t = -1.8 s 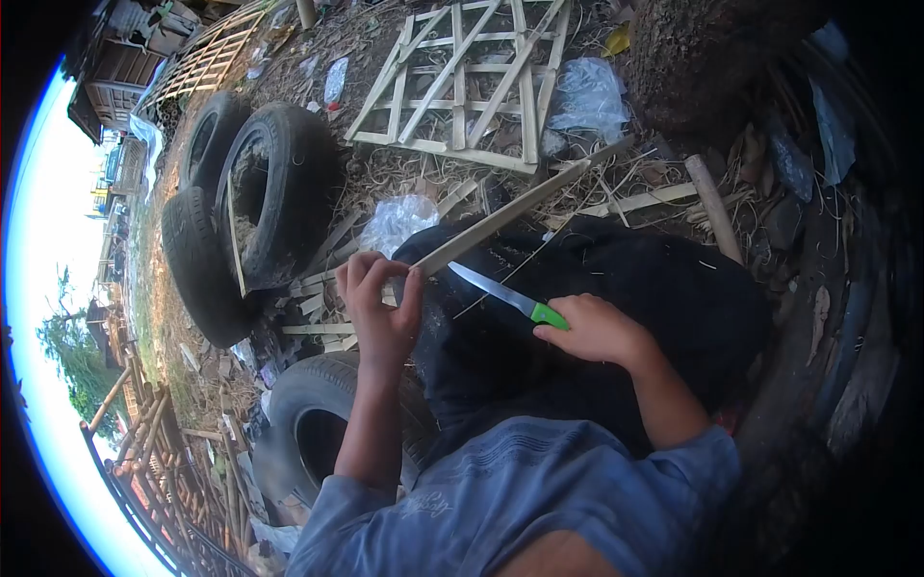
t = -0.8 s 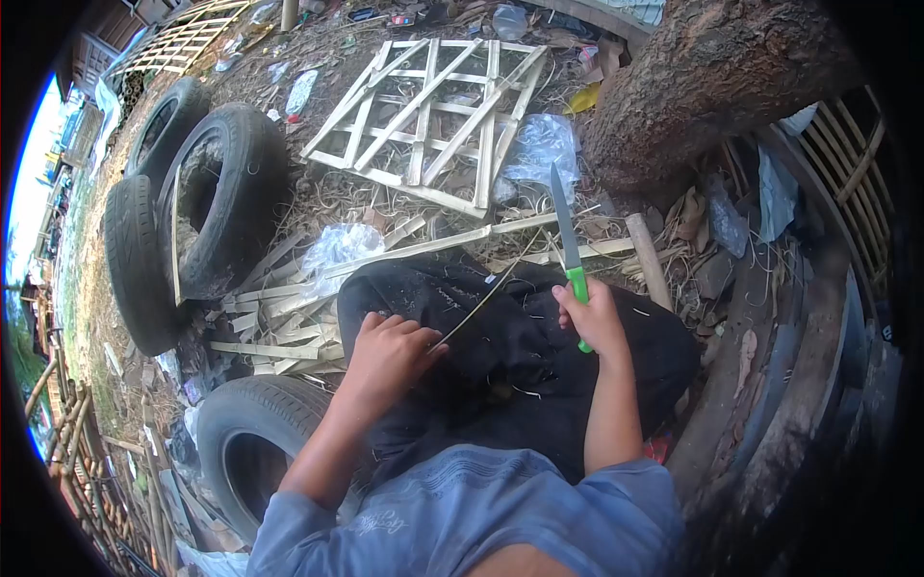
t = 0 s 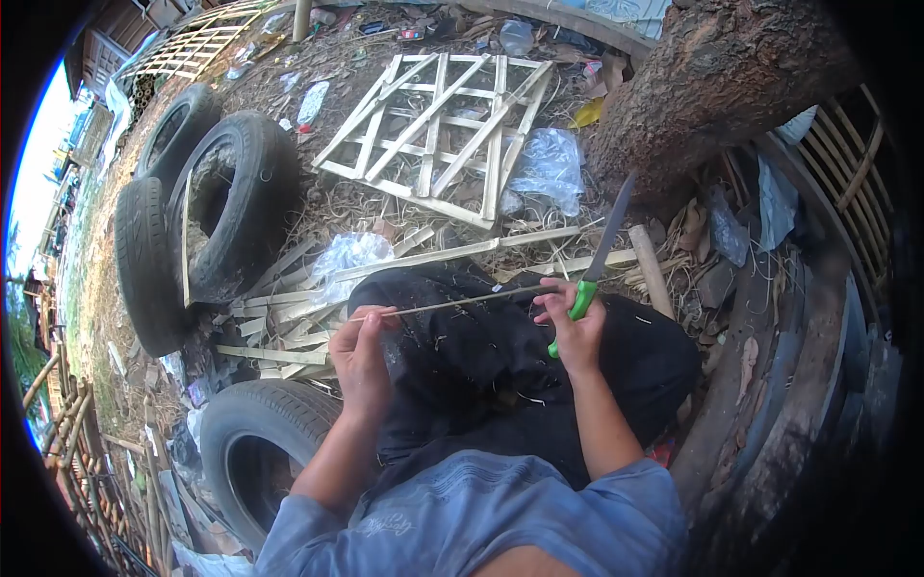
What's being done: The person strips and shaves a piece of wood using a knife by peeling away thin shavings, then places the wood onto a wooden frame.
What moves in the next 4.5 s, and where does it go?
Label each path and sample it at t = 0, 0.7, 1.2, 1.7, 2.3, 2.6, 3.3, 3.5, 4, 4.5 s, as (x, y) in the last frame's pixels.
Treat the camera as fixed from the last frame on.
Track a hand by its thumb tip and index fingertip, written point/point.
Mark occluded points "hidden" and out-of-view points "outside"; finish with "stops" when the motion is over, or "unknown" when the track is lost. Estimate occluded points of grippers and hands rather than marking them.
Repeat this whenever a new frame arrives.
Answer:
green-handled knife: (595, 271) (609, 334) (592, 295) (565, 302) (756, 367) (710, 324) (692, 286) (648, 276) (399, 310) (448, 268)
flat bamboo strip: (459, 251) (459, 251) (459, 251) (459, 251) (470, 247) (478, 244) (488, 249) (455, 265) (463, 259) (458, 258)
long thin bamboo shaving: (505, 293) (565, 324) (575, 321) (569, 307) (680, 263) hidden hidden hidden hidden hidden
left hand: (376, 315)/(396, 314) (400, 329)/(405, 328) (462, 314)/(452, 311) (507, 326)/(495, 317) (400, 252)/(390, 229) (398, 260)/(395, 257) (374, 333)/(373, 317) (375, 361)/(365, 360) (390, 347)/(382, 362) (394, 345)/(386, 358)
right hand: (549, 294)/(558, 305) (567, 319)/(585, 334) (553, 333)/(564, 346) (539, 345)/(548, 355) (756, 342)/(756, 351) (686, 310)/(689, 314) (668, 299)/(659, 306) (642, 297)/(627, 312) (425, 332)/(437, 324) (469, 285)/(488, 287)

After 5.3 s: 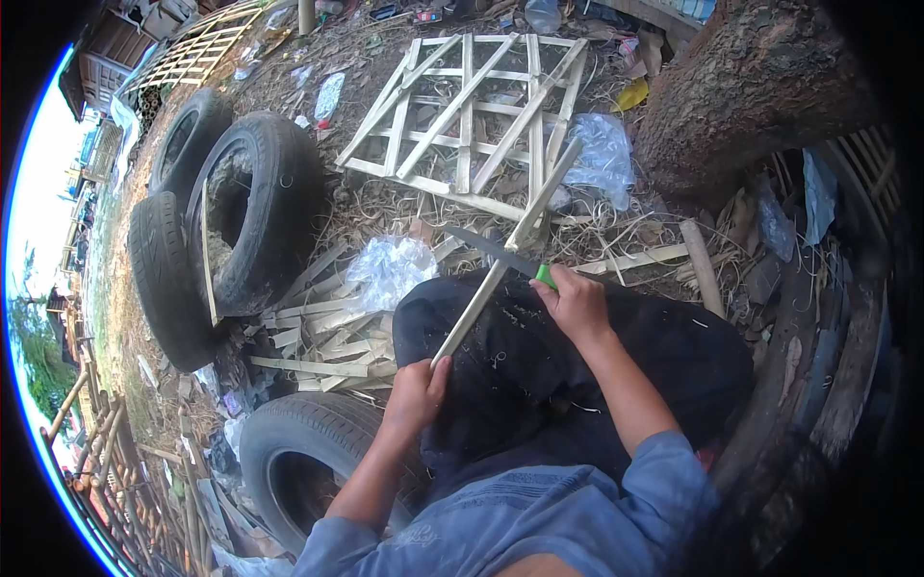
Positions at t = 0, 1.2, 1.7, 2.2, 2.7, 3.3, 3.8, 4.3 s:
green-handled knife: (520, 263) (546, 265) (664, 256) (663, 234) (647, 236) (637, 239) (637, 241) hidden
flat bamboo strip: (508, 252) (507, 250) (487, 180) (503, 101) (502, 97) (489, 102) (494, 97) (494, 96)
left hand: (447, 358)/(438, 380) (444, 357)/(436, 382) (486, 298)/(509, 323) (507, 159)/(528, 177) (493, 173)/(481, 174) (485, 169)/(472, 172) (488, 163)/(477, 163) (491, 165)/(478, 161)
right hand: (531, 282)/(553, 281) (567, 282)/(595, 287) (667, 266)/(667, 293) (658, 261)/(665, 272) (647, 260)/(655, 267) (642, 268)/(649, 274) (641, 269)/(650, 275) unknown

